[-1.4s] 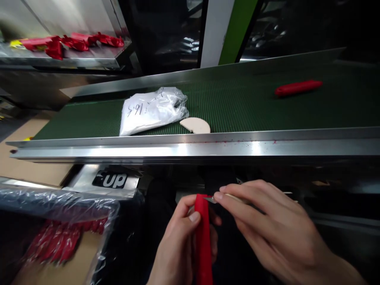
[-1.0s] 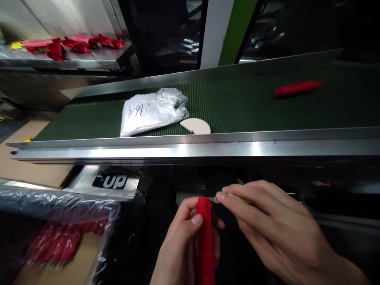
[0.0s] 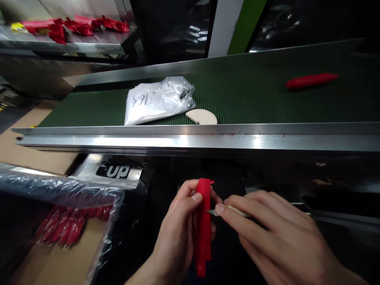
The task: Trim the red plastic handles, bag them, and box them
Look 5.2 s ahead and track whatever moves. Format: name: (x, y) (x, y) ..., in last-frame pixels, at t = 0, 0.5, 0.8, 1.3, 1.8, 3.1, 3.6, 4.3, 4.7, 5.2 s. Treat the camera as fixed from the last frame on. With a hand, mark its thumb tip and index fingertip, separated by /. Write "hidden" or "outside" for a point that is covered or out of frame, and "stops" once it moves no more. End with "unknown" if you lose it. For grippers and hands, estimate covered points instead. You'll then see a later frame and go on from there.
red plastic handle: (203, 226) (198, 211) (195, 205) (196, 219) (199, 229) (196, 235) (198, 236) (197, 239) (198, 238) (202, 239)
craft knife with cream handle: (252, 214) (250, 232) (245, 234) (259, 196) (255, 192) (254, 193) (256, 191) (254, 192) (255, 191) (258, 190)
left hand: (200, 192)/(209, 193) (196, 181)/(204, 177) (191, 176)/(199, 173) (211, 197)/(203, 186) (222, 210)/(211, 198) (206, 212)/(217, 200) (209, 223)/(225, 209) (200, 206)/(219, 208) (202, 205)/(220, 207) (200, 199)/(226, 215)
right hand: (243, 222)/(219, 212) (236, 239)/(212, 229) (236, 244)/(211, 234) (252, 210)/(227, 196) (248, 203)/(223, 190) (247, 207)/(226, 192) (249, 201)/(229, 188) (243, 205)/(226, 196) (245, 204)/(225, 194) (256, 206)/(231, 197)

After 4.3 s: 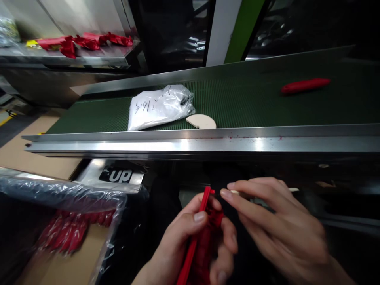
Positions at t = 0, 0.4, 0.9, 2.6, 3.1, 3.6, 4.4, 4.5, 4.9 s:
red plastic handle: (199, 239) (200, 239) (205, 240) (229, 106) stops
red plastic handle: (305, 85) (305, 85) (305, 85) outside (181, 214) (177, 235) (179, 237) (180, 235) (174, 227)
craft knife with cream handle: (252, 192) (254, 191) (257, 191) hidden (232, 186) (216, 194) (217, 197) (218, 200) (217, 217)
left hand: (201, 207)/(220, 208) (203, 206)/(221, 207) (201, 200)/(226, 216) (369, 91)/outside (179, 188)/(184, 182) (172, 203)/(183, 199) (176, 203)/(188, 201) (175, 201)/(186, 199) (170, 197)/(180, 193)
right hand: (242, 205)/(225, 196) (245, 204)/(225, 195) (255, 207)/(230, 197) unknown

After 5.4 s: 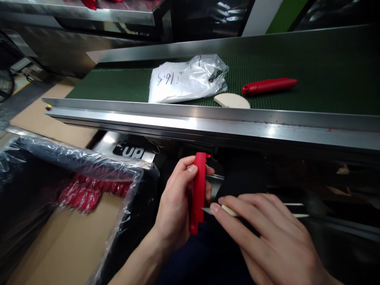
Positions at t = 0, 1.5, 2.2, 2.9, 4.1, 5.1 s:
red plastic handle: (198, 193) (222, 214) (222, 223) (217, 236) (210, 237) (221, 207)
craft knife with cream handle: (252, 213) (283, 181) (279, 189) (279, 187) (285, 183) (273, 176)
left hand: (197, 166)/(205, 164) (245, 195)/(229, 181) (227, 203)/(245, 195) (212, 195)/(254, 204) (214, 196)/(265, 215) (231, 182)/(233, 172)
right hand: (237, 220)/(212, 212) (270, 192)/(251, 178) (268, 201)/(248, 184) (280, 200)/(259, 186) (269, 192)/(265, 166) (261, 183)/(260, 158)

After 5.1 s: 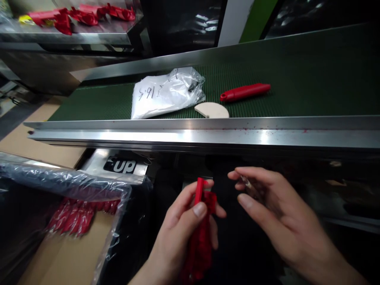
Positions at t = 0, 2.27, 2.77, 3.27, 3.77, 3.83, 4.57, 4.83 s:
red plastic handle: (201, 230) (156, 222) (132, 189) (145, 178) (141, 178) (141, 177) (154, 180) (150, 180)
craft knife with cream handle: (252, 188) (299, 108) stops
left hand: (208, 203)/(215, 187) (102, 197)/(143, 152) (126, 165)/(124, 163) (120, 180)/(126, 171) (122, 184)/(123, 179) (123, 184)/(123, 180) (131, 183)/(137, 185) (128, 185)/(133, 183)
right hand: (242, 197)/(238, 171) (277, 95)/(268, 93) (143, 180)/(138, 166) (170, 189)/(165, 179) (173, 188)/(160, 174) (172, 187)/(160, 171) (174, 176)/(165, 167) (176, 179)/(167, 170)

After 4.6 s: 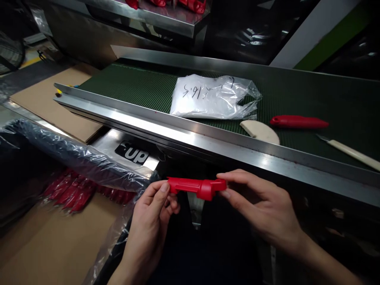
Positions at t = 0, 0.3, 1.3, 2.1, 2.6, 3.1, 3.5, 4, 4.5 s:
red plastic handle: (197, 188) (192, 187) hidden hidden (205, 217) (214, 222) (222, 219) (280, 201) (243, 225)
small clear plastic bag: hidden hidden (239, 99) (241, 184) (237, 233) (241, 215) (245, 222) (224, 204) (224, 221)
right hand: (223, 191)/(218, 179) (223, 195)/(216, 182) (224, 104)/(230, 104) (258, 205)/(243, 213) (243, 221)/(232, 201) (252, 221)/(250, 224) (259, 223)/(259, 224) (311, 235)/(310, 227) (278, 249)/(259, 242)

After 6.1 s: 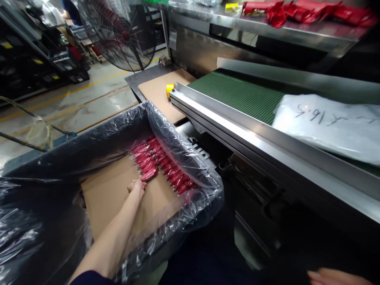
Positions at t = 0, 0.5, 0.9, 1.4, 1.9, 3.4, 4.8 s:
red plastic handle: outside outside outside outside outside outside (375, 259)

